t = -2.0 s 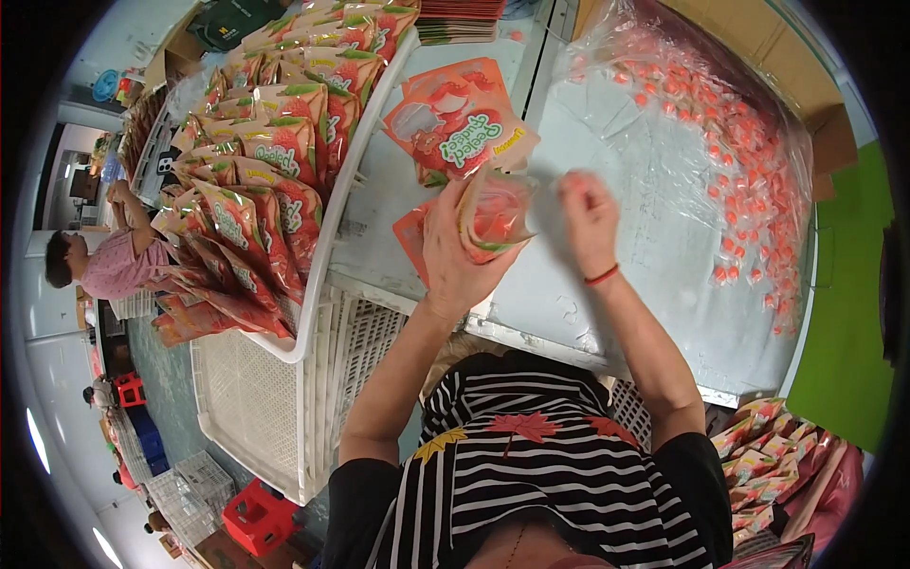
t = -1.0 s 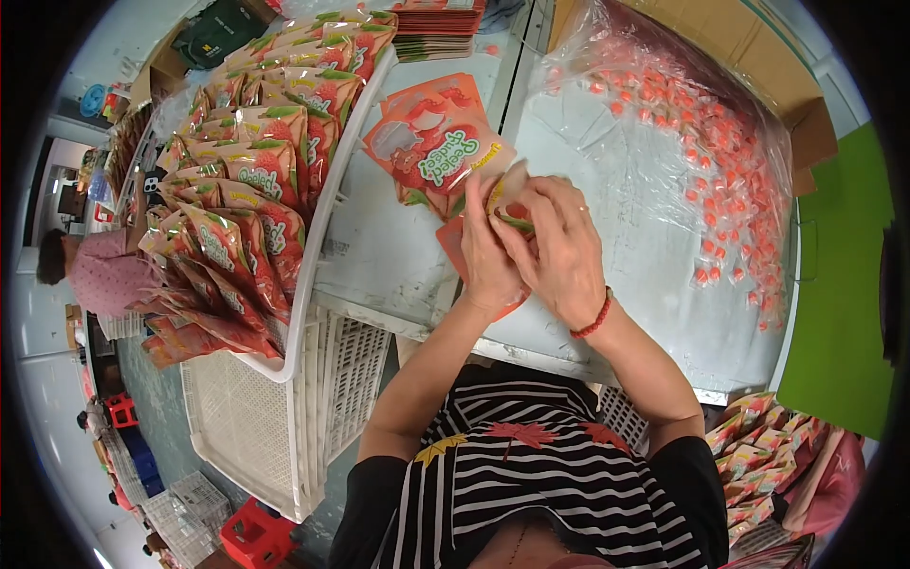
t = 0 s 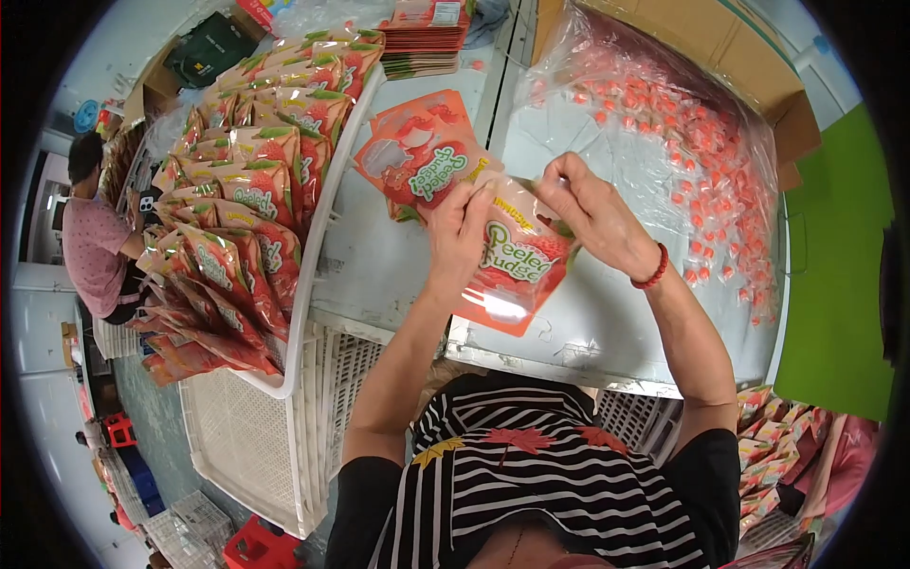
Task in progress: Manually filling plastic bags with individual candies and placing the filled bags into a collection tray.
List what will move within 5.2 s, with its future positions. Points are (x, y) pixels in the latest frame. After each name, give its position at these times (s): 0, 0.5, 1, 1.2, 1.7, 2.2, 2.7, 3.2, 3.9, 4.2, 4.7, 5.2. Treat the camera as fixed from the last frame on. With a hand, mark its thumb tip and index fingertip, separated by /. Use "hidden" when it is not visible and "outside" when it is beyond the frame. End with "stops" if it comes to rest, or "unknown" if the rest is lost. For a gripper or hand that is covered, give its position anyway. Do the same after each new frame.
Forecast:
orange Peeled Fudge pouch: (512, 259) (529, 244) (506, 230) (501, 227) (507, 251) (512, 262) (507, 267) (499, 273) (444, 224) (397, 186) (263, 45) (143, 138)
left hand: (490, 190)/(497, 197) (490, 197)/(497, 201) (454, 199)/(469, 203) (446, 203)/(459, 207) (467, 213)/(471, 200) (486, 230)/(492, 216) (486, 232)/(495, 220) (491, 233)/(495, 221) (430, 182)/(434, 174) (357, 135)/(352, 142) (197, 216)/(195, 202) (193, 228)/(200, 214)
right hand: (542, 201)/(547, 186) (550, 251)/(554, 232) (541, 290)/(554, 257) (555, 245)/(553, 221) (547, 245)/(529, 212) (546, 233)/(549, 195) (530, 249)/(555, 233) (515, 249)/(542, 241) (487, 222)/(493, 216) (459, 164)/(458, 160) (307, 17)/(315, 13) (157, 115)/(164, 101)

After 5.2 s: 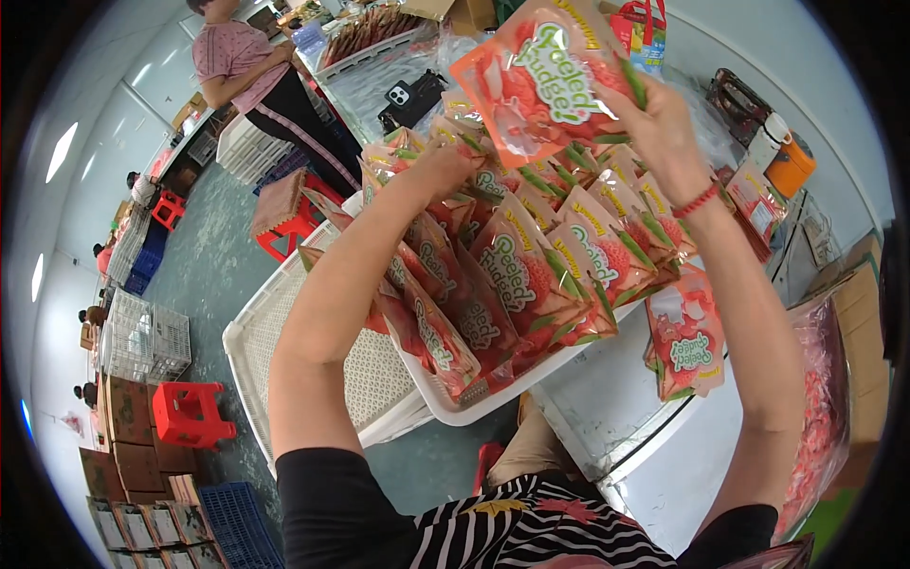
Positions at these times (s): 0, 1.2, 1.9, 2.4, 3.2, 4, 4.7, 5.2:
orange Peeled Fudge pouch: (685, 339) (685, 339) (688, 334) (675, 365) (702, 417) (709, 424) (702, 477) (681, 443)
left hand: (458, 184)/(473, 178) (612, 360)/(633, 343) (675, 378)/(674, 373) (674, 414)/(674, 408) (692, 463)/(705, 453) (693, 473)/(713, 462) (665, 512)/(727, 480) (664, 466)/(705, 429)
right hand: (597, 90)/(595, 76) (730, 271)/(724, 260) (696, 436)/(692, 429) (687, 420)/(685, 413) (694, 469)/(703, 464) (702, 467)/(694, 457) (724, 461)/(709, 440) (743, 482)/(748, 472)

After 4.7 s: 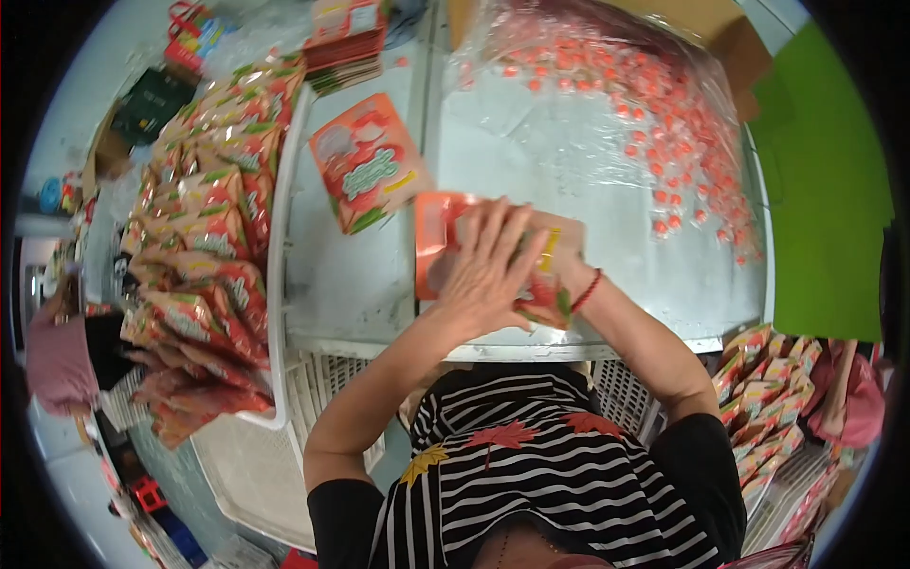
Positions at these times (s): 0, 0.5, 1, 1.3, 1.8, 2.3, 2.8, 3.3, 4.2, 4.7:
orange Peeled Fudge pouch: (498, 256) (436, 253) (442, 258) (401, 269) (377, 272) (384, 257) (374, 269) (369, 267) (371, 256) (377, 253)
bunch of wrapped red candies: (668, 206) (668, 206) (608, 194) (561, 216) (551, 222) (498, 251) (475, 235) stops
bunch of wrapped red candies: hidden hidden hidden hidden hidden hidden (623, 145) (600, 159) (600, 159) (573, 165)
left hand: (532, 312)/(540, 227) (469, 281)/(447, 216) (455, 286)/(427, 226) (422, 281)/(371, 232) (401, 280)/(338, 241) (405, 275)/(347, 233) (393, 283)/(335, 242) (390, 282)/(331, 242) (392, 278)/(333, 234) (397, 274)/(339, 228)
right hand: (517, 213)/(481, 215) (589, 201)/(588, 186) (602, 192)/(603, 178) (681, 193)/(659, 183) (551, 219)/(544, 189) (467, 267)/(471, 223) (635, 137)/(645, 129) (690, 160)/(673, 148) (675, 148)/(667, 136) (549, 169)/(558, 144)

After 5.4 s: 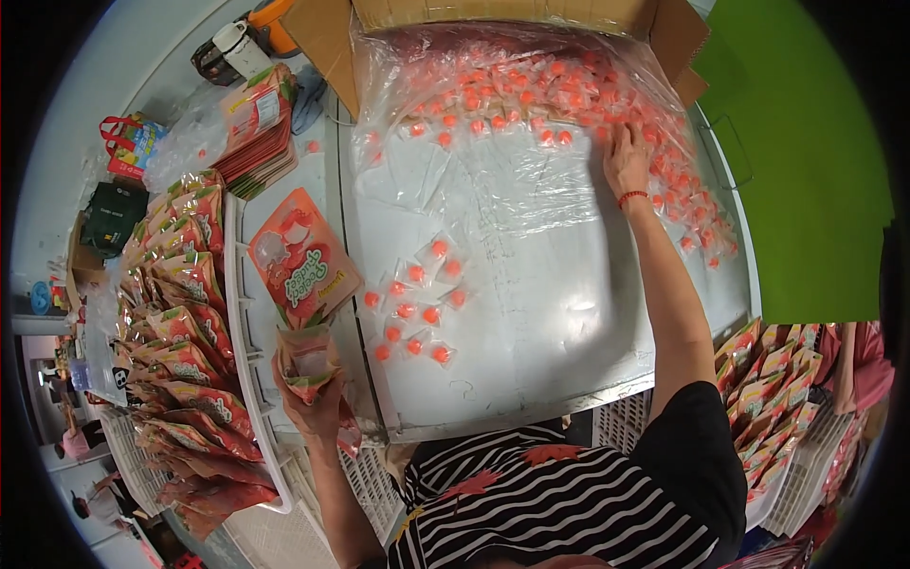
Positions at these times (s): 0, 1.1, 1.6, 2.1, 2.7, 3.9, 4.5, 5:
orange Peeled Fudge pouch: (310, 367) (312, 360) (316, 364) (311, 367) (331, 363) (348, 344) (321, 375) (345, 355)
bunch of wrapped red candies: (407, 327) (407, 327) (407, 327) (407, 327) (407, 327) (407, 327) (411, 296) (371, 277)
bunch of wrapped red candies: (620, 137) (569, 204) (562, 225) (562, 225) (530, 257) (386, 306) hidden hidden
left hand: (339, 377)/(281, 354) (342, 369)/(288, 341) (341, 374)/(288, 348) (338, 377)/(285, 352) (358, 373)/(297, 345) (395, 345)/(314, 315) (353, 370)/(276, 360) (389, 350)/(319, 319)
right hand: (607, 132)/(616, 118) (560, 224)/(555, 200) (630, 180)/(606, 177) (601, 172)/(585, 166) (509, 281)/(503, 254) (416, 280)/(404, 262) (394, 312)/(389, 287) (356, 243)/(348, 229)

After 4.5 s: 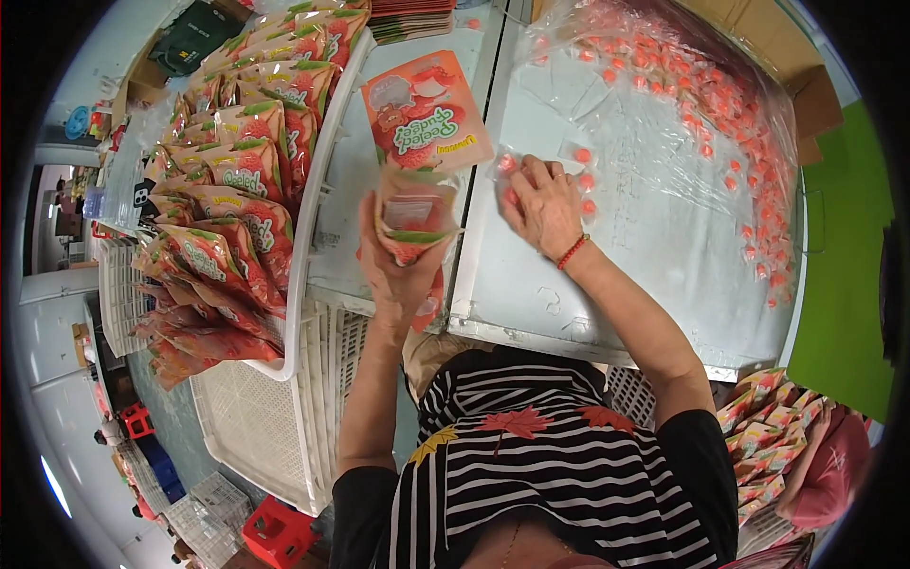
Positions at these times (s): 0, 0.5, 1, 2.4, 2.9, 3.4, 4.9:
orange Peeled Fudge pouch: (415, 228) (452, 216) (461, 220) (444, 208) (447, 211) (429, 206) (447, 239)
bunch of wrapped red candies: (533, 192) (554, 140) (517, 171) hidden hidden hidden hidden
bunch of wrapped red candies: (583, 181) (583, 181) (583, 181) (550, 157) (478, 178) hidden hidden
left hand: (451, 237)/(370, 192) (495, 232)/(448, 166) (505, 223)/(460, 157) (481, 225)/(424, 167) (497, 216)/(447, 159) (480, 218)/(370, 174) (413, 201)/(431, 190)
right hand: (506, 202)/(511, 175) (546, 106)/(539, 92) (533, 135)/(521, 127) (528, 155)/(533, 152) (471, 186)/(472, 165) (526, 121)/(523, 107) (489, 272)/(509, 249)

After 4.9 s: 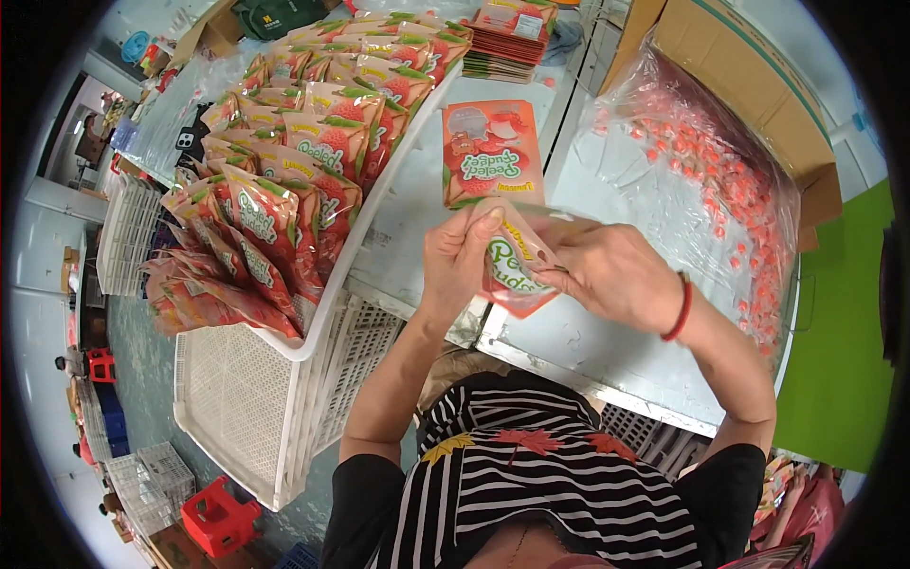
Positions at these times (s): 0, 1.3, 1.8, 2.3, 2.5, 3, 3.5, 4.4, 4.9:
orange Peeled Fudge pouch: (515, 259) (498, 247) (469, 204) (441, 155) (327, 84) (277, 103) (296, 99) stops
orange Peeled Fudge pouch: (492, 154) (492, 154) (492, 154) (492, 154) (492, 154) (492, 154) (487, 155) (532, 214) (561, 201)
left hand: (498, 219)/(511, 215) (472, 198)/(481, 204) (456, 153)/(467, 166) (403, 120)/(408, 141) (279, 49)/(297, 67) (286, 72)/(268, 54) (492, 208)/(498, 184) (565, 257)/(549, 248) (573, 263)/(584, 238)
right hand: (549, 291)/(566, 277) (537, 244)/(555, 234) (520, 196)/(520, 190) (500, 107)/(518, 119) (531, 85)/(526, 93) (609, 216)/(604, 219) (588, 261)/(584, 262) (586, 256)/(579, 260) (574, 270)/(570, 271)

